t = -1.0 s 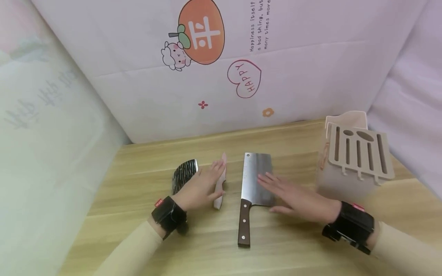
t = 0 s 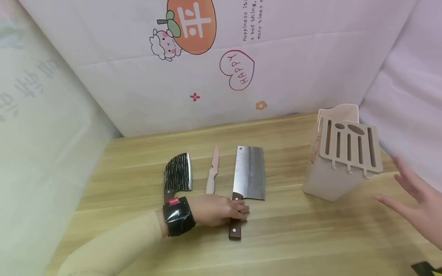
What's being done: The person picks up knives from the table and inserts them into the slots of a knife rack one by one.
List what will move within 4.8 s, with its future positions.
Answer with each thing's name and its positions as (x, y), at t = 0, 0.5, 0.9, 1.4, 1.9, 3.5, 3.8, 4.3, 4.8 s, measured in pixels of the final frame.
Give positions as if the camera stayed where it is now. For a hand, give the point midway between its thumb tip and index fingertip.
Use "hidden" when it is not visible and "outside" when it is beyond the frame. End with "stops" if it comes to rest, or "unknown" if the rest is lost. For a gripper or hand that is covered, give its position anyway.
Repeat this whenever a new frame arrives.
steel cleaver with brown wooden handle: (245, 186) (246, 187) (247, 187) (250, 187) (257, 171) hidden (391, 115) (392, 133) (379, 152)
left hand: (243, 219) (242, 224) (245, 227) (249, 223) (265, 199) unknown
right hand: (384, 172) (344, 163) (344, 164) (347, 163) (347, 165) (345, 166) (346, 163) (349, 168) (346, 169)

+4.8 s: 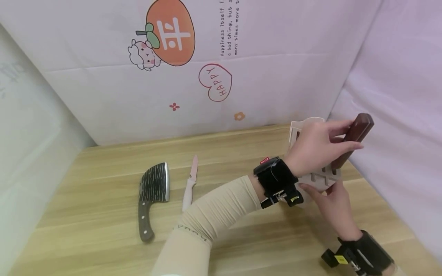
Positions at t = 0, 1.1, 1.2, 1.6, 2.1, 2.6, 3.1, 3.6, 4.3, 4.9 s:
small pink paring knife: (191, 182) (191, 182) (191, 182) (191, 182) (191, 182) (192, 182) (193, 175) (205, 167) (237, 133) (258, 111)
left hand: (367, 133) (299, 141) (282, 143) (229, 156) (196, 196) (195, 205) (199, 198) (214, 169) (236, 122) (251, 89)

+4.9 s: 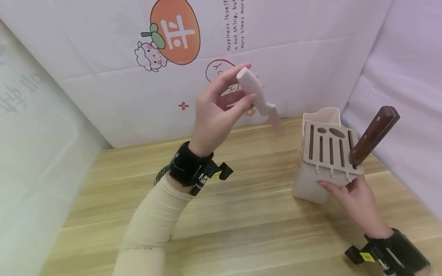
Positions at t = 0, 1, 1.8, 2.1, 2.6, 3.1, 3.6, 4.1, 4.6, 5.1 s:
small pink paring knife: (264, 107) (341, 110) (339, 126) (342, 129) (341, 132) stops
black patterned cleaver: (162, 175) (162, 175) (162, 175) (162, 175) (162, 175) (162, 175) (162, 175) (162, 175) (162, 175) (145, 198)
left hand: (258, 83) (350, 79) (363, 103) (362, 115) (353, 129) (353, 129) (321, 135) (231, 183) (175, 228) (158, 230)

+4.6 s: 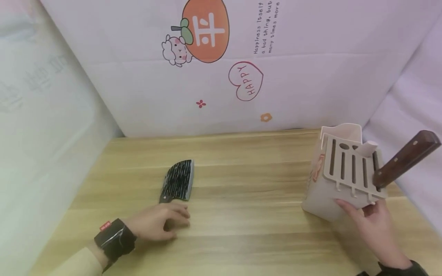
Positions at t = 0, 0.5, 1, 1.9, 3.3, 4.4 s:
black patterned cleaver: (171, 193) (171, 196) (176, 193) (214, 143) (341, 151) (335, 165)
left hand: (186, 227) (168, 227) (172, 221) (206, 141) (362, 105) (350, 133)

